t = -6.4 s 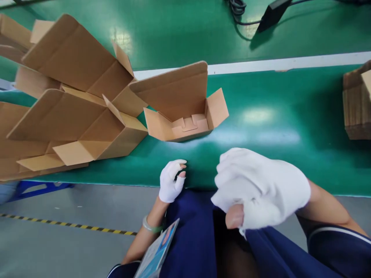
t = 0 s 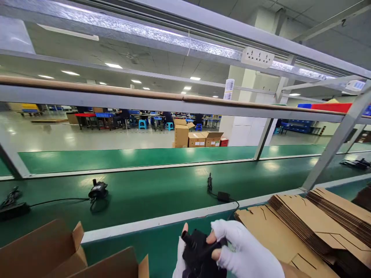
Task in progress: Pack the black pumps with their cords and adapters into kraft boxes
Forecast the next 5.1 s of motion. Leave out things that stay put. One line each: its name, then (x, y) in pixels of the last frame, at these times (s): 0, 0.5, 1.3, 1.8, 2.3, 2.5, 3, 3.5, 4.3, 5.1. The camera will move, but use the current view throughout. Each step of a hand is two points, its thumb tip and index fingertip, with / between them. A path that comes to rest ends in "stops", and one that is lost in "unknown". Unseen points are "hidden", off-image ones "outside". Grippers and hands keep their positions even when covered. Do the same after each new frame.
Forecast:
small kraft box: (116, 269) (116, 269) (116, 269) outside outside outside outside outside outside outside
black pump with cord and adapter: (201, 253) outside outside outside outside outside outside outside outside outside
right hand: (215, 246)/(212, 243) outside outside outside outside outside outside outside outside outside

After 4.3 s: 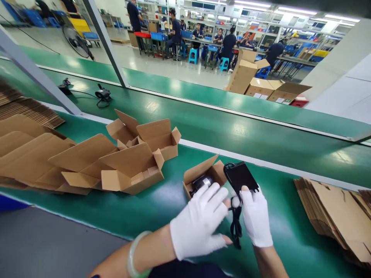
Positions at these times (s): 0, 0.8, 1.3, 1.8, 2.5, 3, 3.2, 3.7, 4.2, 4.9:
small kraft box: (203, 178) (215, 178) (213, 176) (213, 177) (213, 178) (210, 174) (209, 174) (210, 172) (211, 177) (210, 178)
black pump with cord and adapter: (202, 184) (213, 182) (212, 182) (214, 180) (214, 180) (210, 177) (210, 177) (215, 177) (211, 178) (204, 177)
left hand: (232, 244)/(230, 202) (207, 203)/(208, 206) (212, 208)/(215, 205) (213, 204)/(216, 202) (209, 190)/(208, 169) (197, 168)/(201, 169) (184, 173)/(187, 165) (223, 197)/(218, 177) (219, 196)/(216, 183) (215, 191)/(218, 186)
right hand: (243, 185)/(238, 189) (235, 192)/(229, 191) (225, 181)/(223, 180) (223, 176)/(223, 174) (225, 181)/(221, 181) (235, 192)/(229, 187) (244, 207)/(235, 198) (253, 207)/(251, 203) (237, 176)/(236, 173) (228, 180)/(221, 176)

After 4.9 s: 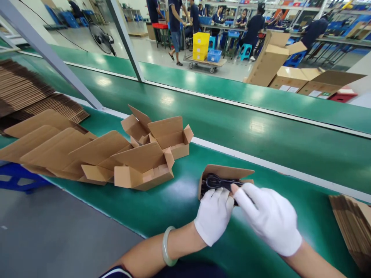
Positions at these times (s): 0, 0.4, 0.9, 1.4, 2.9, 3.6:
small kraft box: (224, 184) (225, 184) (219, 180) (211, 181) (200, 187) (204, 201)
black pump with cord and adapter: (217, 185) (213, 186) (218, 181) (212, 187) (196, 190) hidden
left hand: (228, 200)/(232, 194) (227, 201)/(231, 197) (223, 204)/(227, 194) (205, 190)/(211, 184) (182, 181)/(184, 171) (193, 213)/(186, 198)
right hand: (247, 194)/(238, 188) (232, 188)/(227, 186) (230, 195)/(217, 182) (223, 196)/(215, 188) (208, 187)/(215, 169) (219, 207)/(216, 200)

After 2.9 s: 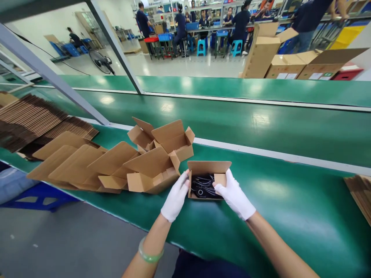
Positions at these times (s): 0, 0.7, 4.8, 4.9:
small kraft box: (207, 184) (213, 196) (155, 111) (155, 111)
left hand: (189, 180)/(190, 170) (203, 208)/(195, 195) unknown
right hand: (215, 183)/(220, 165) (228, 200)/(224, 194) (277, 214)/(261, 198) (277, 214)/(258, 198)

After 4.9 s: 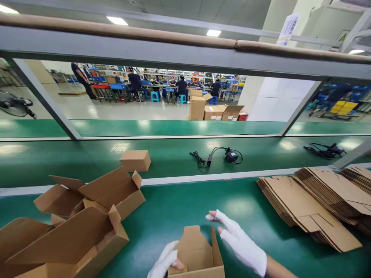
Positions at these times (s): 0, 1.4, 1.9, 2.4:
small kraft box: hidden (193, 210) (170, 221) (170, 217)
right hand: (216, 236)/(204, 227) (205, 213)/(202, 218) (198, 206)/(198, 214) (199, 202)/(195, 201)

